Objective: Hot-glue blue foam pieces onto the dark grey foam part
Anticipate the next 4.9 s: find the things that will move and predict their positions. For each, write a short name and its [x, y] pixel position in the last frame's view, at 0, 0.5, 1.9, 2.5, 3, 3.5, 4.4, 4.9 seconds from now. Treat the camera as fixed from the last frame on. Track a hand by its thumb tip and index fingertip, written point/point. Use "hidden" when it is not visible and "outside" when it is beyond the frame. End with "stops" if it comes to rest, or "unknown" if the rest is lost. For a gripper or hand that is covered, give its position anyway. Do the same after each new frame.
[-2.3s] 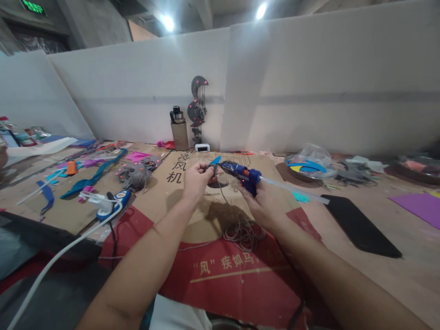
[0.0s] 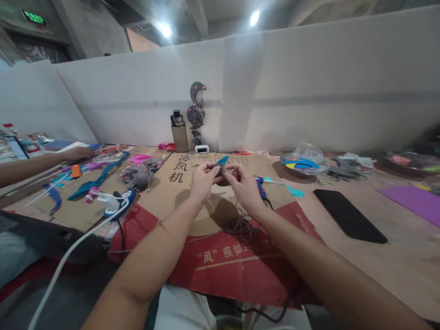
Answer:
blue hot glue gun: [261, 186] [261, 186] [261, 186] [251, 181] [255, 162] [242, 167] stops
blue foam crescent wrapped in grey yarn: [221, 170] [220, 170] [220, 172] [211, 169] stops
left hand: [220, 166]/[218, 166] [217, 164]/[216, 164] [218, 164]/[215, 167] [208, 162]/[207, 164] stops
right hand: [225, 173]/[225, 171] [226, 174]/[222, 172] [229, 172]/[226, 175] [252, 190]/[256, 189] [248, 175]/[250, 170] [240, 181]/[241, 182] [238, 181]/[232, 175] [239, 181]/[234, 176]

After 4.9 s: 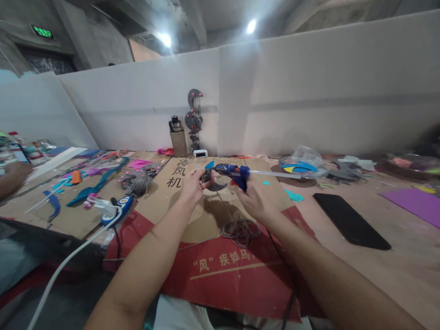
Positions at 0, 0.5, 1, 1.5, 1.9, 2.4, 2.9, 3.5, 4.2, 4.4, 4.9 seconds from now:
blue hot glue gun: [237, 173] [248, 179] [266, 188] stops
blue foam crescent wrapped in grey yarn: [208, 174] [209, 175] [222, 177] [223, 179] [224, 180] [228, 179] [226, 180] [228, 178] [224, 179] [222, 176] [218, 173]
loose grey yarn: [240, 231] [240, 231] [239, 231] [238, 231] [239, 231] [239, 230] [240, 232] [239, 231] [237, 232] [236, 230] [229, 223]
left hand: [205, 168]/[204, 170] [206, 168]/[206, 170] [221, 176]/[221, 177] [223, 172]/[218, 176] [222, 173]/[220, 176] [224, 178]/[225, 176] [222, 175]/[221, 175] [226, 179]/[219, 175] [227, 178]/[221, 174] [226, 177]/[219, 174] [221, 173]/[218, 171]

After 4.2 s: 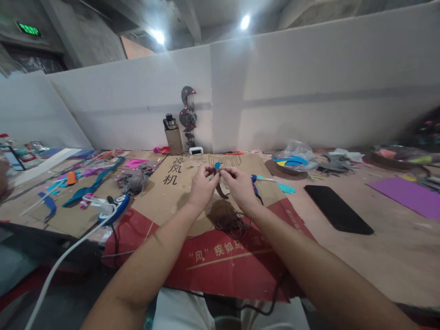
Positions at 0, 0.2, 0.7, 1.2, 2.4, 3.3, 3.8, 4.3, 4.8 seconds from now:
blue hot glue gun: [254, 182] [254, 182] [254, 182] [254, 182] [254, 182] [254, 182] [242, 181] [245, 166] [233, 163]
blue foam crescent wrapped in grey yarn: [218, 174] [215, 172] [211, 169] [211, 166] [201, 161] [214, 174] [205, 170] stops
loose grey yarn: [231, 225] [230, 223] [224, 217] [221, 215] [241, 240] stops
left hand: [221, 174]/[215, 170] [219, 173]/[213, 170] [215, 169]/[212, 167] [213, 166]/[210, 165] [200, 159]/[199, 162] [210, 170]/[206, 171] [203, 166]/[201, 166] [204, 167]/[202, 168] [204, 168]/[201, 170]
right hand: [221, 171]/[217, 170] [220, 172]/[213, 170] [216, 177]/[209, 166] [217, 181]/[210, 162] [214, 181]/[217, 178] [223, 176]/[218, 177] [241, 175]/[248, 181] [246, 177]/[248, 175] [230, 174]/[231, 166]

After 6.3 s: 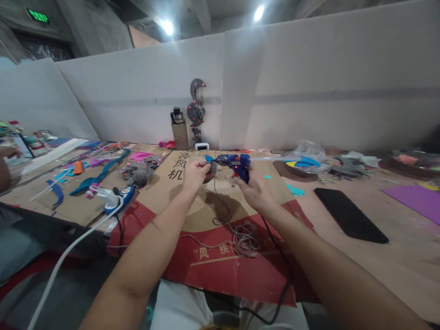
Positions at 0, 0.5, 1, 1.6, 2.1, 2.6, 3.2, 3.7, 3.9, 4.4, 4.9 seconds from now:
blue hot glue gun: [238, 164] [242, 162] [243, 169] [254, 177] [254, 177] hidden hidden hidden hidden hidden hidden
blue foam crescent wrapped in grey yarn: [211, 169] [211, 167] [214, 168] [221, 166] [221, 171] [221, 170] [225, 170] [226, 170] [225, 169] [227, 173] [226, 177]
left hand: [210, 164]/[209, 166] [212, 163]/[209, 164] [214, 164]/[211, 165] [219, 168]/[219, 165] [221, 166]/[219, 164] [220, 165]/[218, 166] [223, 167]/[220, 168] [223, 168]/[221, 168] [222, 167]/[220, 168] [226, 169]/[222, 171] [224, 173]/[221, 176]
right hand: [234, 176]/[232, 165] [237, 174]/[234, 164] [243, 177]/[248, 178] [218, 173]/[224, 168] [227, 169]/[225, 169] [228, 168]/[228, 170] [232, 165]/[231, 166] [232, 166]/[235, 168] [232, 165]/[232, 167] [233, 169]/[236, 171] [230, 172]/[233, 172]

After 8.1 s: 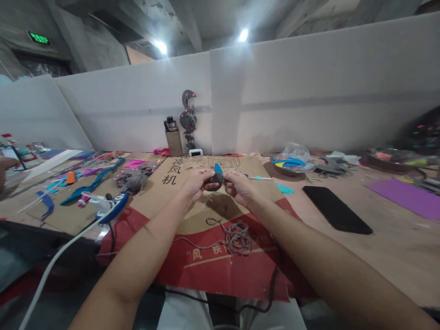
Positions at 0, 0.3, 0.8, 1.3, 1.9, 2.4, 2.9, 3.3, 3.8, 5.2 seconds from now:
left hand: [216, 172]/[217, 173] [217, 173]/[216, 175] [214, 174]/[214, 175] [218, 174]/[215, 174] [226, 180]/[218, 177] [220, 172]/[216, 171] [218, 168]/[214, 171] stops
right hand: [222, 175]/[227, 178] [221, 176]/[228, 179] [220, 176]/[225, 179] [223, 175]/[231, 178] [223, 172]/[223, 174] [223, 174]/[217, 170] [222, 176]/[216, 171] [222, 176]/[215, 172] [220, 178]/[217, 174] [226, 172]/[226, 173]

